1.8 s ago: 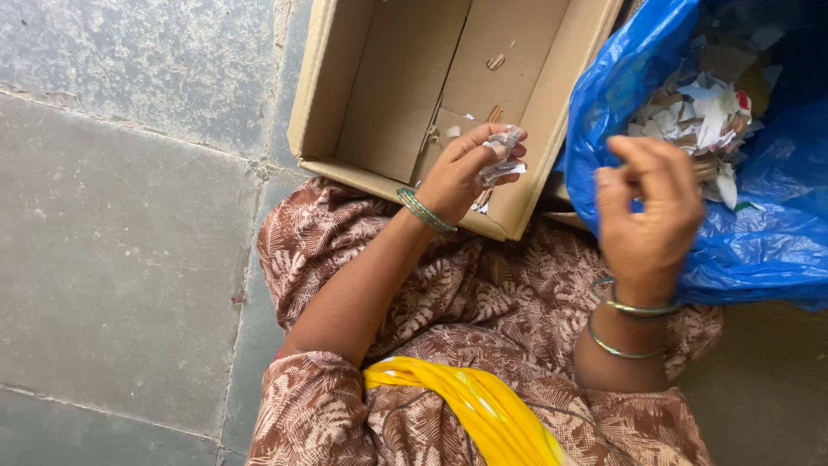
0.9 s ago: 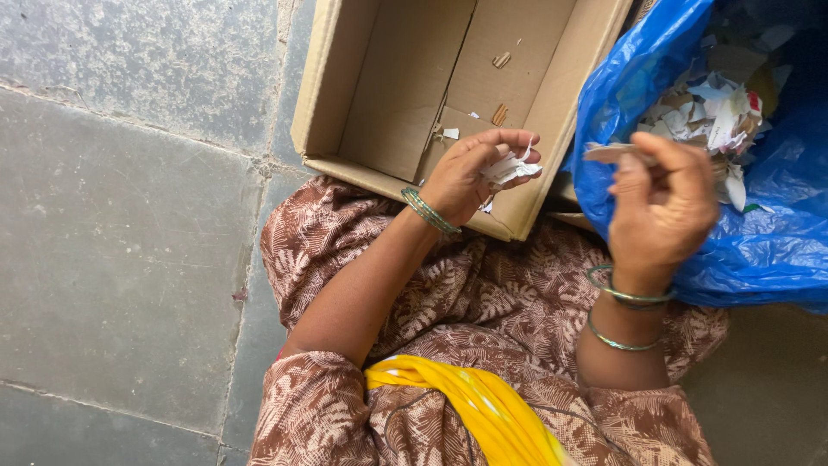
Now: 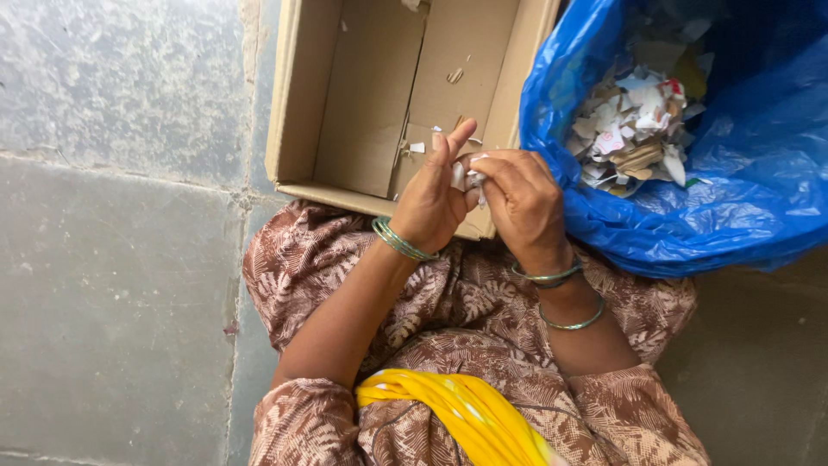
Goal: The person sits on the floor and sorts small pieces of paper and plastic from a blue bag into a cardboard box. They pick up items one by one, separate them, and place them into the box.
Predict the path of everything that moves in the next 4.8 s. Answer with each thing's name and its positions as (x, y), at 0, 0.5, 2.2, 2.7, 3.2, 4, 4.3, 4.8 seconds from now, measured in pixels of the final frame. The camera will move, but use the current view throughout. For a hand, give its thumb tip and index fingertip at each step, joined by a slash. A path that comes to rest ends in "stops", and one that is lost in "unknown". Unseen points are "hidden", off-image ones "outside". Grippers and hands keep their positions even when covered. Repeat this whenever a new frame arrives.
blue plastic bag: (679, 136) (679, 136) (746, 159) (490, 90) (496, 79) (388, 90) (381, 94) (347, 127)
pile of mixed paper and plastic scraps: (634, 127) (634, 127) (736, 133) (474, 128) hidden hidden hidden hidden
left hand: (435, 131)/(480, 122) (553, 138)/(564, 101) (583, 11)/outside (377, 134)/(347, 83) (417, 200)/(409, 169) (283, 228)/(308, 202) (289, 224)/(315, 201) (350, 287)/(229, 246)
right hand: (489, 174)/(479, 159) (622, 171)/(616, 147) unknown

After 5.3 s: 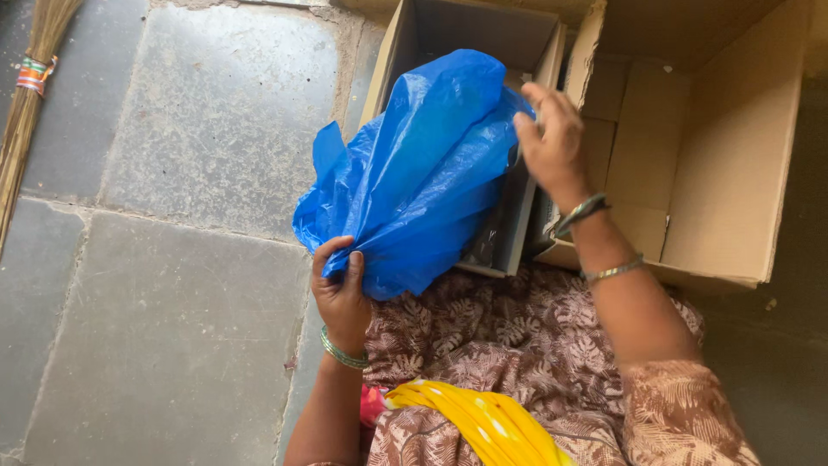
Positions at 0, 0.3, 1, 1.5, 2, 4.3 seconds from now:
blue plastic bag: (408, 175) (414, 177) (425, 166) (415, 170) (437, 128) (720, 162)
left hand: (359, 255)/(352, 244) (357, 254)/(347, 240) (297, 223)/(275, 190) (316, 303)/(230, 236) (287, 238)/(278, 229) (798, 114)/outside
right hand: (514, 121)/(520, 96) (499, 123)/(498, 102) (538, 66)/(535, 57) (505, 54)/(503, 46) unknown

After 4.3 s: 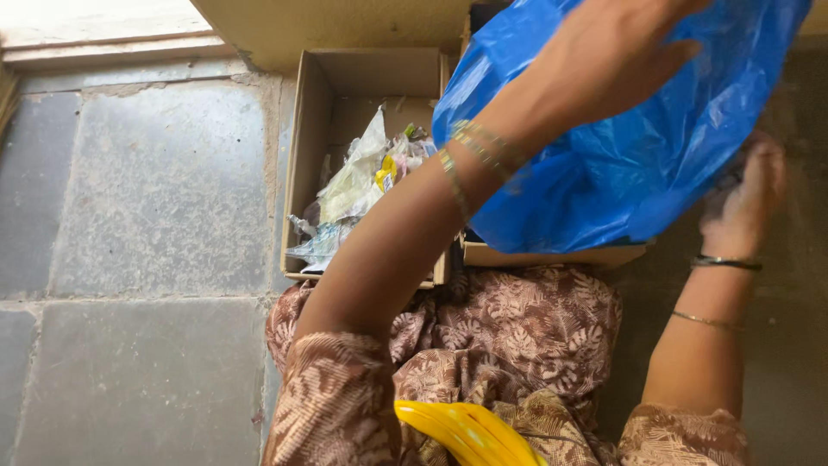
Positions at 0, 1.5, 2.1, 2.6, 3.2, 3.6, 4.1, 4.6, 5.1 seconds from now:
blue plastic bag: (615, 129) (576, 124) (556, 135) (543, 136) (558, 143) (558, 146) (576, 152) (573, 145) (560, 145)
left hand: (642, 73)/(653, 26) (466, 180)/(427, 120) (464, 197)/(432, 153) (496, 235)/(508, 227) (494, 229)/(508, 208) (489, 221)/(490, 212) (571, 217)/(551, 200) (536, 137)/(530, 121) (534, 121)/(514, 109)
right hand: (772, 145)/(759, 128) (703, 146)/(711, 105) (702, 204)/(695, 198) (626, 185)/(630, 165) (678, 218)/(676, 213) (719, 195)/(728, 181) (555, 89)/(563, 70) (561, 122)/(560, 108) (562, 122)/(559, 91)

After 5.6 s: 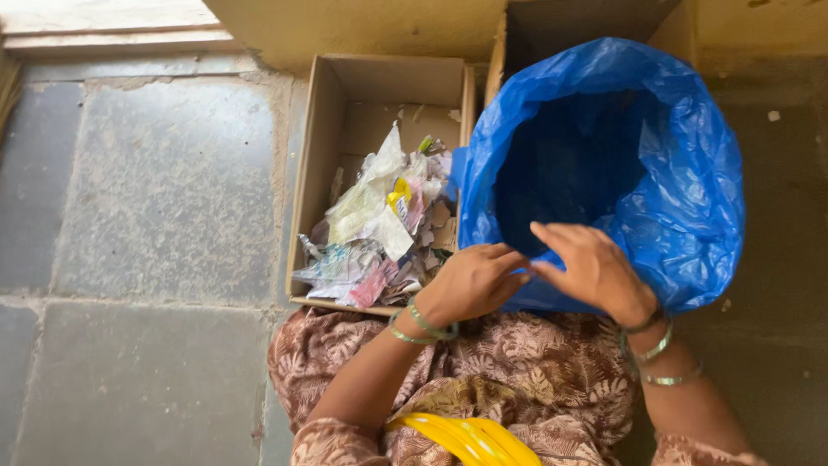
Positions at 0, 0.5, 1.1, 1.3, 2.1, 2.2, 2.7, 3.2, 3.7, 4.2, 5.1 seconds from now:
blue plastic bag: (602, 175) (590, 182) (581, 199) (590, 205) stops
left hand: (517, 278)/(516, 265) (423, 340)/(422, 310) (431, 319)/(436, 307) (410, 295)/(404, 283) (427, 288)/(426, 279) (440, 279)/(440, 274) (402, 238)/(390, 212) (361, 234)/(347, 213) (411, 297)/(414, 261) (388, 263)/(389, 262) (380, 258)/(385, 250)
right hand: (541, 268)/(543, 225) (533, 291)/(520, 269) (522, 317)/(517, 281) (516, 312)/(527, 284) (429, 368)/(424, 350) (429, 369)/(424, 352) (435, 370)/(430, 351) (435, 372)/(431, 353) (431, 372)/(425, 352) (423, 357)/(419, 329) (425, 333)/(421, 316)

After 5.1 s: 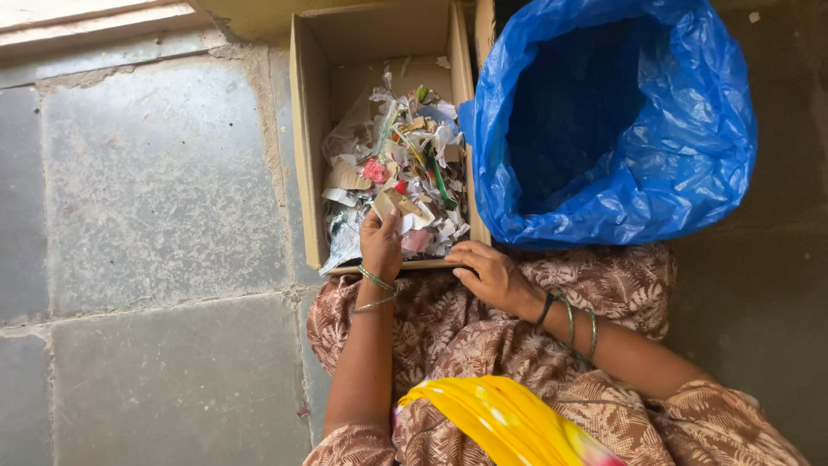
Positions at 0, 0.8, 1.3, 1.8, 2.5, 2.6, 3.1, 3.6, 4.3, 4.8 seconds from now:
handful of paper and cardboard bits: (395, 207) (411, 208) (414, 211) (411, 211) (422, 215) (419, 215) (415, 212) (415, 212) (412, 204) (419, 206)
torn white and brown card piece: hidden (429, 214) (429, 197) (476, 164) (522, 138) stops
small brown cardboard scrap: hidden hidden (417, 208) (417, 207) (428, 209) (426, 209) (439, 199) hidden hidden hidden
small white paper scrap: hidden hidden hidden hidden hidden hidden (413, 219) (414, 220) (448, 203) (525, 180)
left hand: (393, 209)/(396, 199) (408, 207)/(410, 197) (393, 205)/(401, 206) (402, 206)/(400, 203) (413, 207)/(412, 205) (412, 208)/(411, 206) (403, 207)/(403, 208) (403, 207)/(405, 208) (401, 204)/(404, 201) (410, 208)/(409, 208)
right hand: (458, 272)/(450, 256) (455, 230)/(441, 219) (456, 232)/(447, 214) (512, 205)/(510, 183) (459, 209)/(452, 199) (452, 204)/(447, 193) (459, 203)/(460, 194) (506, 197)/(504, 183) (470, 224)/(458, 208) (479, 210)/(474, 195)

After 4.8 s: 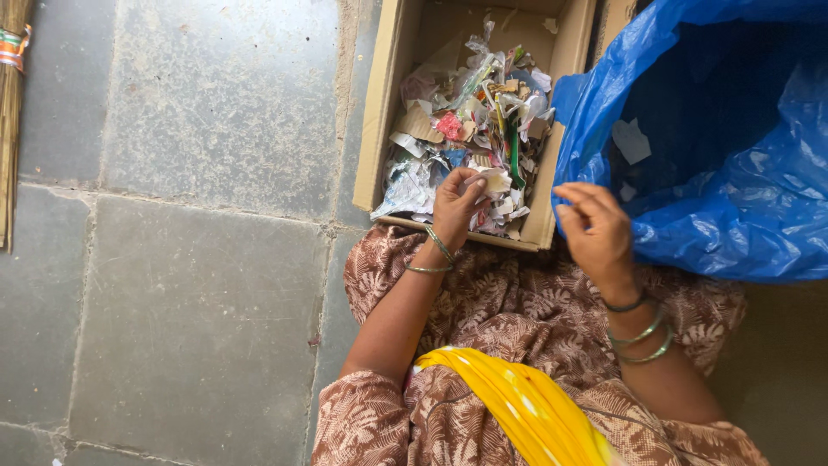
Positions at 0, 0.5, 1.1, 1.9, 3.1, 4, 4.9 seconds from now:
thin beige paper scrap: (494, 181) (576, 179) (622, 159) stops
creased white paper piece: hidden (495, 182) (503, 187) (504, 191) (620, 164) (642, 187) (642, 187)
tiny white paper bit: hidden hidden hidden hidden (490, 190) (663, 169) hidden
left hand: (482, 181)/(480, 181) (480, 180)/(483, 181) (490, 191)/(492, 186) (496, 194)/(489, 159) (476, 191)/(487, 165) (473, 174)/(477, 165) (526, 165)/(530, 157)
right hand: (564, 205)/(563, 187) (596, 180)/(601, 181) (519, 201)/(526, 197) (525, 212)/(521, 189) (616, 199)/(621, 173) (646, 200)/(651, 181) (599, 264)/(604, 234)

